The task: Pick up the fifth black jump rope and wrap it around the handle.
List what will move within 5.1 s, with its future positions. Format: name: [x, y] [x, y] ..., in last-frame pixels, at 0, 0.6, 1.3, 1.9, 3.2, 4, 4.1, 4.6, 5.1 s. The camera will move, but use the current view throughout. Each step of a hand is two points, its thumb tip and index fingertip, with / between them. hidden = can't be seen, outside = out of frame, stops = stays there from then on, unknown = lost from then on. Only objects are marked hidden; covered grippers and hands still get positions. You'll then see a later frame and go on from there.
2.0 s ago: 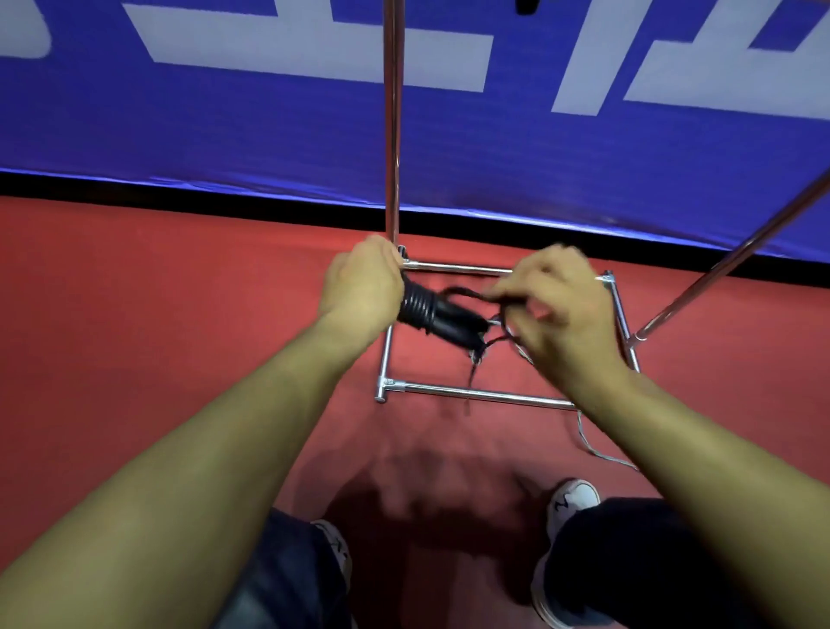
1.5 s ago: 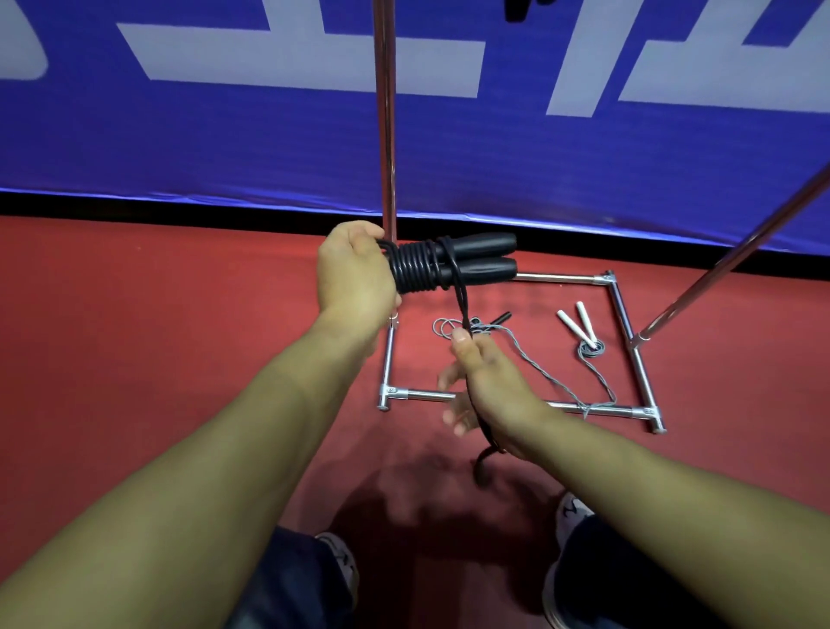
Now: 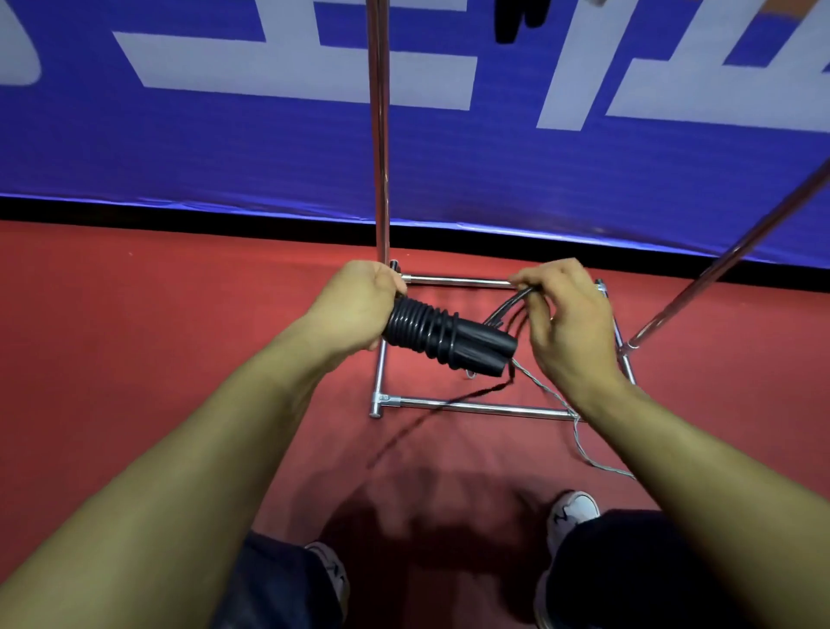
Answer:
black jump rope: [438, 335] [408, 293] [410, 277] [427, 283] [361, 255] [352, 240] [370, 248] [435, 354] [430, 317]
left hand: [378, 274]/[402, 295] [329, 251]/[352, 246] [326, 238]/[353, 236] [343, 271]/[366, 261] [283, 251]/[304, 238] [271, 245]/[287, 226] [284, 237]/[306, 222] [394, 294]/[414, 313] [350, 258]/[373, 258]
right hand: [534, 291]/[516, 280] [439, 372]/[427, 336] [441, 340]/[428, 348] [479, 307]/[468, 340] [439, 373]/[415, 377] [429, 398]/[427, 403] [421, 417]/[448, 419] [513, 296]/[533, 306] [461, 356]/[461, 360]

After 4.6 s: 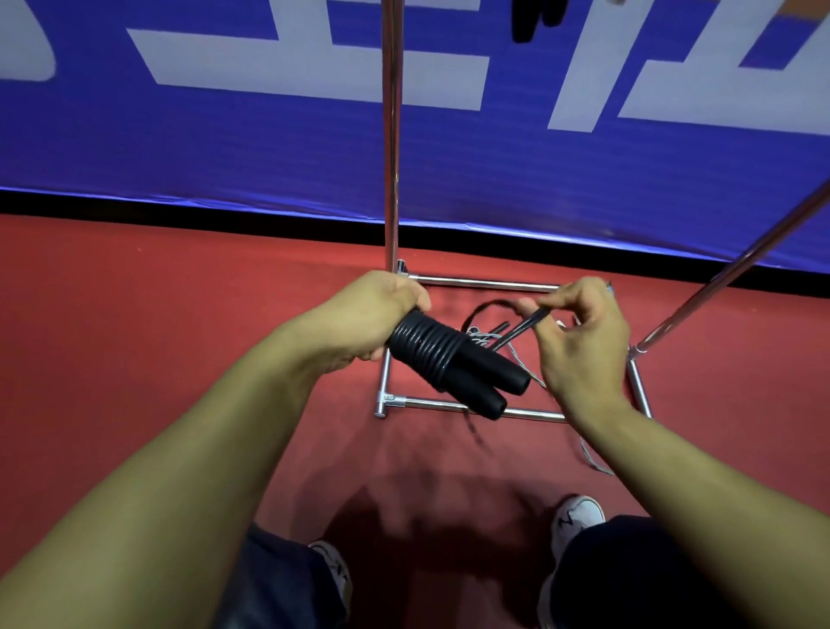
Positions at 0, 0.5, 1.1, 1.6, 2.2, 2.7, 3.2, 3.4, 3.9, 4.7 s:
black jump rope: [445, 354] [440, 317] [440, 277] [438, 284] [478, 287] [405, 230] [434, 258] [426, 264] [414, 305] [471, 379]
left hand: [405, 293]/[425, 313] [361, 257]/[384, 257] [357, 252]/[381, 243] [355, 259]/[378, 249] [382, 254]/[413, 244] [308, 215]/[336, 202] [349, 248]/[372, 235] [349, 267]/[368, 253] [346, 299]/[362, 288] [416, 310]/[431, 317]
right hand: [524, 297]/[545, 308] [472, 357]/[471, 361] [477, 321]/[457, 346] [464, 339]/[473, 352] [501, 285]/[525, 352] [465, 393]/[437, 379] [507, 369]/[497, 361] [526, 380]/[493, 344] [465, 416]/[451, 411] [508, 392]/[495, 393]

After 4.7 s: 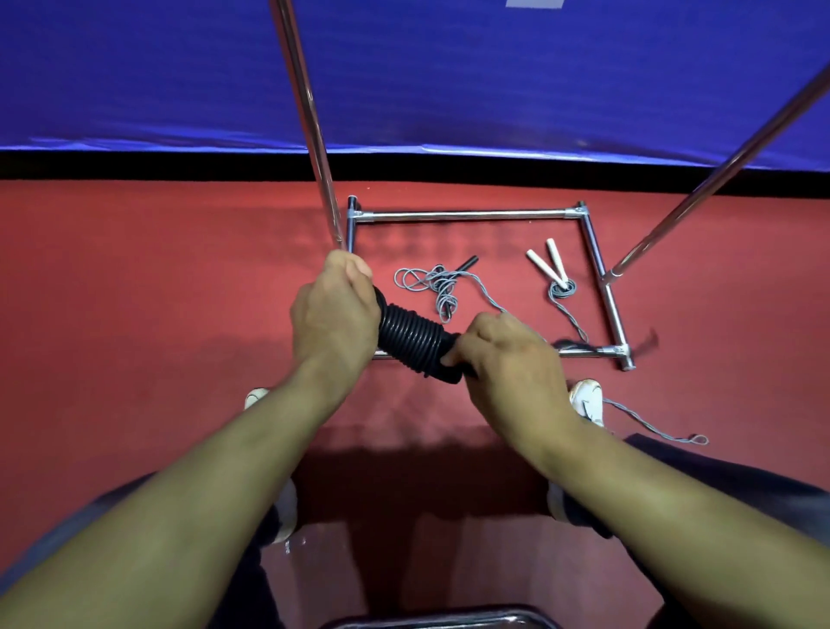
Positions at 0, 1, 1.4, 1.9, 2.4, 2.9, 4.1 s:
black jump rope: [419, 341] [401, 299] [407, 301] [418, 312] [375, 263] [370, 259] [367, 253]
left hand: [344, 264]/[365, 270] [314, 270]/[339, 269] [323, 289]/[343, 278] [348, 270]/[372, 272] [289, 235]/[315, 232] [279, 227]/[307, 227] [276, 240]/[296, 230]
right hand: [464, 353]/[449, 354] [440, 325]/[433, 339] [470, 287]/[441, 302] [448, 304]/[455, 321] [439, 343]/[411, 374] [428, 385]/[444, 382] [436, 372]/[427, 371]

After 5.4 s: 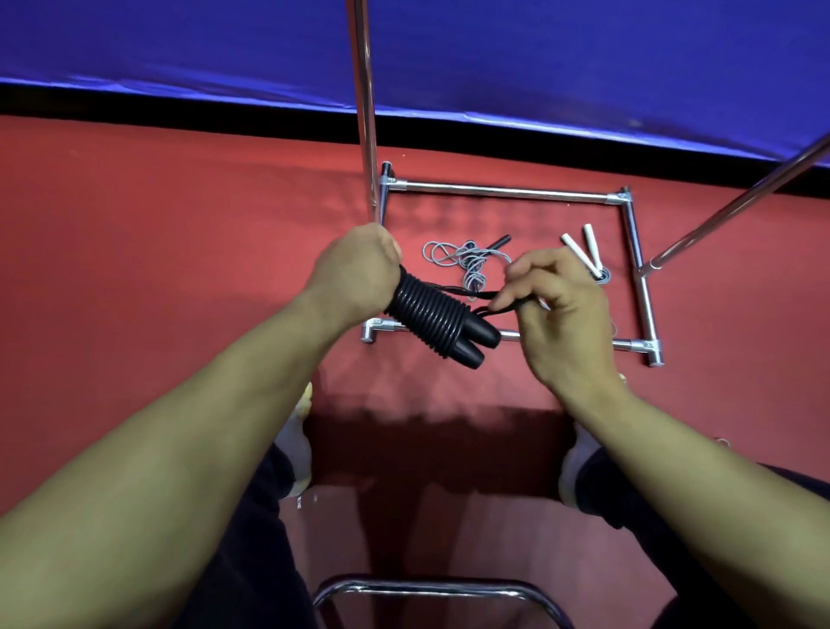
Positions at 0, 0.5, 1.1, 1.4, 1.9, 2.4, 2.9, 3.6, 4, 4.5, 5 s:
black jump rope: [433, 316] [442, 258] [413, 235] [428, 226] [403, 218] [439, 257] [453, 309] [438, 264] [448, 267] [461, 272] [427, 259]
left hand: [379, 247]/[386, 265] [358, 224]/[379, 220] [319, 201]/[338, 192] [326, 190]/[350, 183] [317, 211]/[332, 194] [358, 220]/[383, 217] [394, 241]/[412, 265] [347, 227]/[370, 224] [362, 247]/[383, 243] [380, 224]/[402, 226] [338, 202]/[363, 200]
right hand: [524, 299]/[490, 299] [490, 293]/[481, 271] [451, 343]/[440, 341] [463, 335]/[477, 335] [483, 306]/[456, 293] [475, 323]/[467, 313] [525, 269]/[533, 269] [485, 290]/[510, 298] [505, 261]/[498, 260] [508, 257]/[492, 278] [452, 331]/[437, 324]

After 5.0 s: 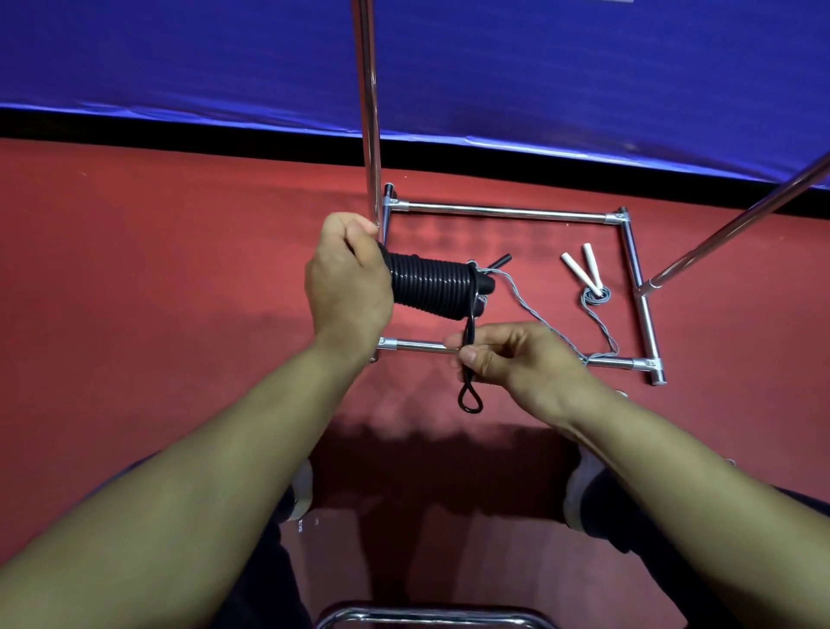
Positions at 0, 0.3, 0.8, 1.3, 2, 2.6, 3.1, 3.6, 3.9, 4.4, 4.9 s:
black jump rope: [433, 285] [440, 281] [430, 267] [436, 278] [418, 266] [411, 265] [392, 248] [409, 263] [390, 258] [448, 284] [464, 359]
left hand: [346, 230]/[371, 228] [351, 230]/[375, 226] [341, 238]/[364, 230] [341, 228]/[364, 223] [324, 233]/[346, 221] [319, 232]/[340, 220] [300, 231]/[316, 217] [314, 229]/[332, 220] [295, 232]/[315, 224] [365, 223]/[387, 219] [444, 265]/[455, 283]
right hand: [457, 355]/[443, 349] [455, 348]/[469, 358] [491, 318]/[469, 347] [460, 382]/[448, 374] [482, 314]/[460, 360] [475, 365]/[471, 381] [515, 313]/[496, 347] [450, 378]/[450, 384] [446, 358]/[452, 379] [421, 386]/[426, 392] [468, 328]/[459, 329]

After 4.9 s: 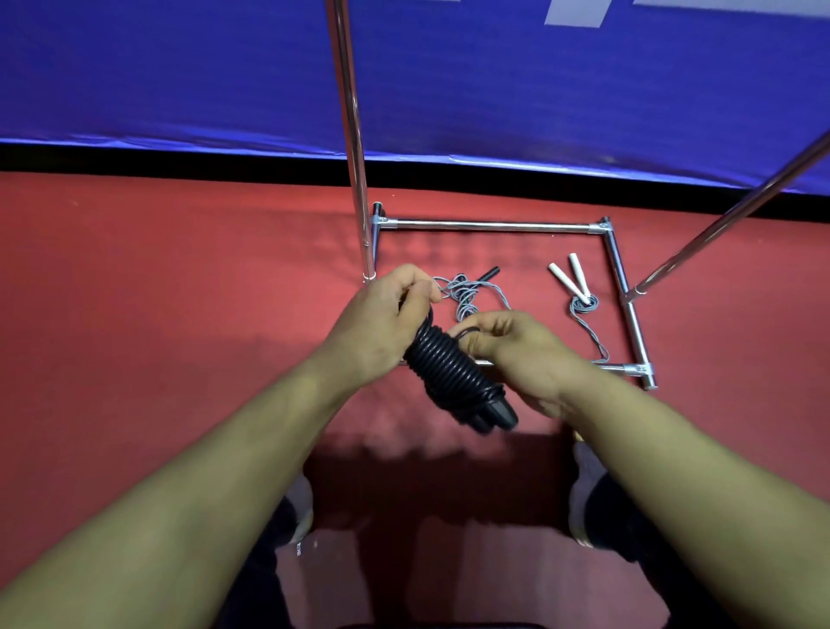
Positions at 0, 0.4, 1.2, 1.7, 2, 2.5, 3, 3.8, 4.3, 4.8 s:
black jump rope: [451, 374] [445, 379] [414, 382] [432, 394] [431, 397] [429, 397] [413, 392] [456, 319] hidden hidden
left hand: [428, 283]/[439, 300] [443, 279]/[437, 314] [421, 283]/[421, 317] [458, 300]/[454, 329] [458, 295]/[461, 327] [448, 294]/[443, 321] [456, 331]/[438, 316] [468, 300]/[474, 268] unknown
right hand: [454, 343]/[445, 344] [457, 330]/[464, 346] [443, 340]/[421, 334] [453, 321]/[451, 315] [448, 320]/[440, 323] [436, 334]/[425, 317] [437, 309]/[450, 329] [521, 295]/[511, 345] unknown

